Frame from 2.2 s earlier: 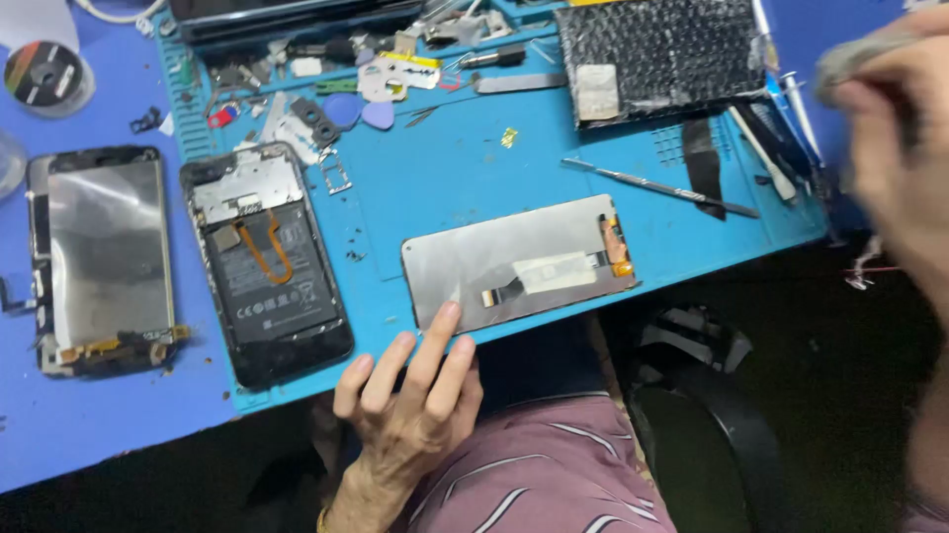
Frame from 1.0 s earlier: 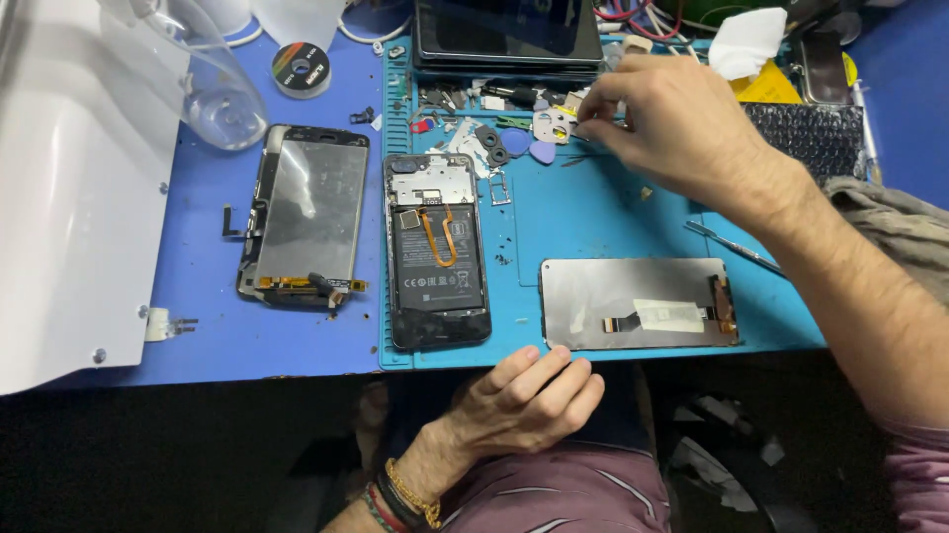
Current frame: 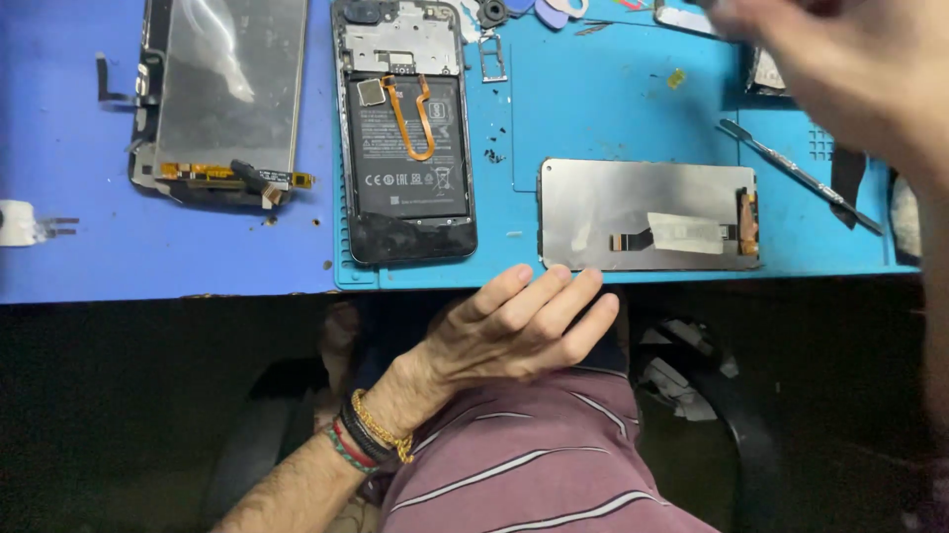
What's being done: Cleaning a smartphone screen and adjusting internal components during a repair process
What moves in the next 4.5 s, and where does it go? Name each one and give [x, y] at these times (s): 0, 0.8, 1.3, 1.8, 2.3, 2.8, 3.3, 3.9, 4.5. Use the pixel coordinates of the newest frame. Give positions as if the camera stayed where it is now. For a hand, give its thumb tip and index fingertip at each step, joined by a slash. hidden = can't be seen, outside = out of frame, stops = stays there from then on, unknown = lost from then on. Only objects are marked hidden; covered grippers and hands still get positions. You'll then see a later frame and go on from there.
razor blade in yellow and white wrapper: [706, 46] [845, 129] [751, 182] [741, 190] [740, 185] [746, 178] [625, 202] stops
left hand: [591, 308]/[613, 303] [651, 318]/[676, 289] [663, 313]/[668, 288] [694, 309]/[693, 292] [692, 300]/[718, 276] [643, 308]/[664, 273] [642, 303]/[661, 268] [636, 310]/[657, 269] [634, 306]/[653, 266]
right hand: [720, 5]/[750, 29] [827, 136]/[809, 113] [753, 173]/[755, 158] [741, 186]/[749, 170] [744, 175]/[754, 163] [742, 187]/[723, 209] [622, 198]/[643, 203] [618, 211]/[646, 217] [615, 196]/[643, 207]

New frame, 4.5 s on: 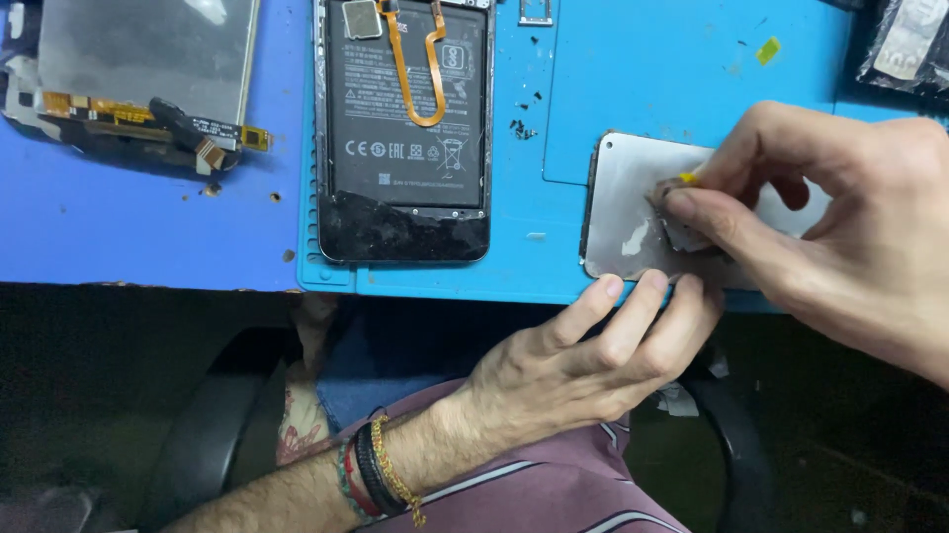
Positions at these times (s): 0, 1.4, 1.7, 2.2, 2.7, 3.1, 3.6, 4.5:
razor blade in yellow and white wrapper: [675, 204] [653, 200] [651, 196] [658, 209] [665, 219] [646, 208] [647, 216] [636, 201]
left hand: [680, 336]/[711, 288] [676, 339]/[711, 298] [676, 339]/[714, 296] [679, 336]/[711, 295] [679, 338]/[711, 300] [684, 342]/[718, 304] [676, 335]/[711, 299] [662, 344]/[712, 308]
right hand: [673, 189]/[710, 209] [663, 197]/[688, 211] [668, 193]/[690, 214] [666, 209]/[695, 224] [673, 209]/[699, 228] [653, 208]/[694, 226] [660, 213]/[688, 239] [639, 198]/[682, 233]

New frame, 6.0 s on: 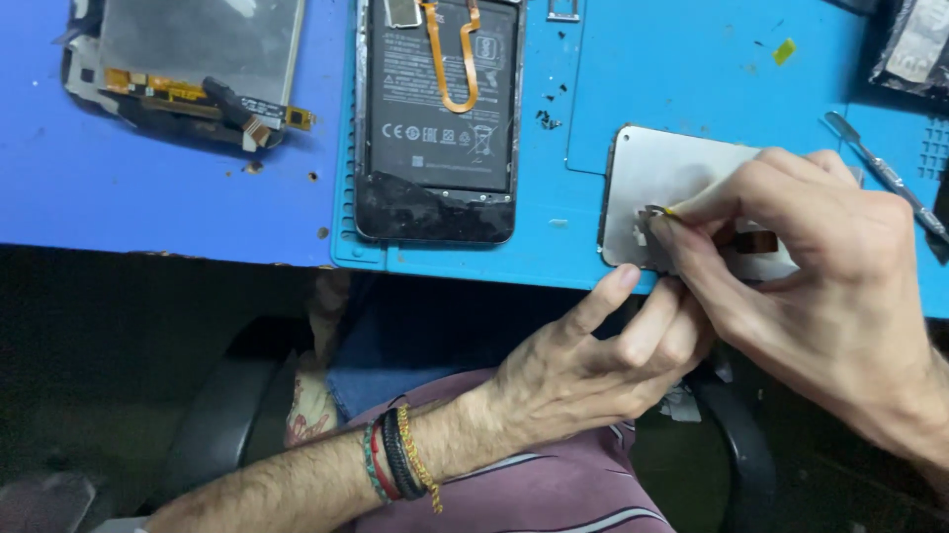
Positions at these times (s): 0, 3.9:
razor blade in yellow and white wrapper: [655, 221] [939, 158]
left hand: [681, 341]/[715, 305] [616, 449]/[538, 435]
right hand: [665, 218]/[696, 246] [911, 224]/[904, 194]

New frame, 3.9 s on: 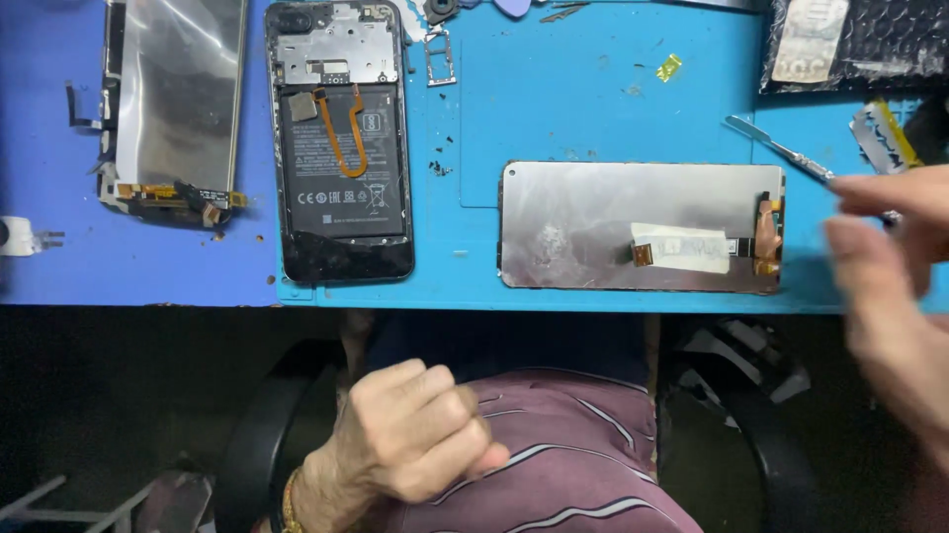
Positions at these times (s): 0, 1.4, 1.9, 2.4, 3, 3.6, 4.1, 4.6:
left hand: [505, 452]/[457, 439] [436, 344]/[445, 324] [494, 387]/[504, 375] outside outside outside outside outside
right hand: [837, 218]/[835, 186] [667, 355]/[654, 339] outside outside outside outside/[438, 519] [365, 456]/[387, 415] outside/[163, 484]

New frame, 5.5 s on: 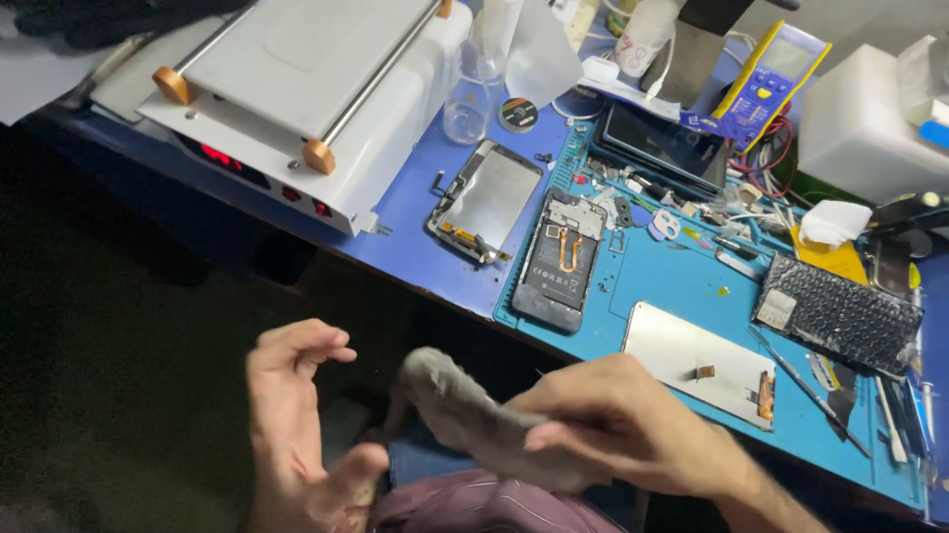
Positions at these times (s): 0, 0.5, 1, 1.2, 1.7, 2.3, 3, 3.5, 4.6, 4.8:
grey cleaning cloth: [486, 425] [476, 435] [391, 403] [339, 380] [321, 404] [361, 408] [354, 411] [349, 401] [468, 389] [547, 432]
clear plastic spray bottle: [470, 98] [470, 98] [463, 98] [511, 160] [488, 449] outside [464, 490] [454, 489] [484, 92] [484, 92]
left hand: [391, 454]/[348, 339] [463, 439]/[463, 413] [359, 398]/[392, 403] [308, 390]/[346, 367] [271, 401]/[328, 354] [331, 410]/[370, 357] [310, 464]/[372, 369] [303, 455]/[362, 367] [425, 377]/[452, 352] [531, 408]/[562, 402]
right hand: [532, 445]/[505, 427] [536, 215]/[522, 142] [460, 33]/outside [496, 114]/[496, 100] [454, 418]/[435, 397] outside/[452, 468] [439, 519]/[400, 463] [428, 506]/[412, 486] [501, 86]/outside [572, 376]/[549, 328]

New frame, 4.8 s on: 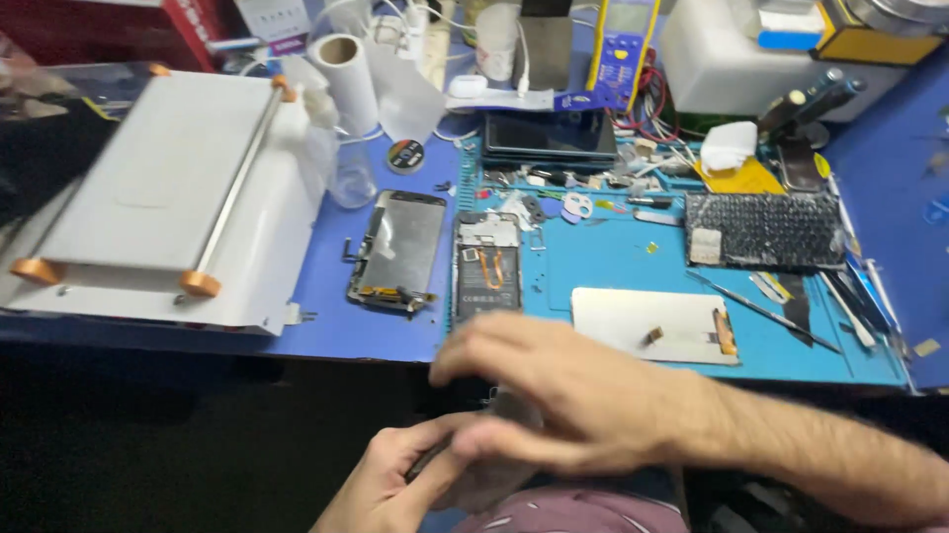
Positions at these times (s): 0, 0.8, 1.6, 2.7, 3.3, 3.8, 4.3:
grey cleaning cloth: [497, 462] [649, 423] [664, 446] [622, 333] [618, 314] [612, 308] [599, 305]
left hand: [469, 446]/[508, 423] [626, 374]/[620, 369] [647, 462]/[645, 446] [586, 374]/[590, 352] [584, 369]/[589, 352] [579, 369]/[589, 352] [573, 378]/[592, 358]
right hand: [465, 415]/[442, 371] [694, 409]/[682, 425] [678, 422]/[655, 437] [652, 356]/[606, 325] [664, 350]/[607, 328] [650, 326]/[599, 319] [626, 330]/[583, 319]

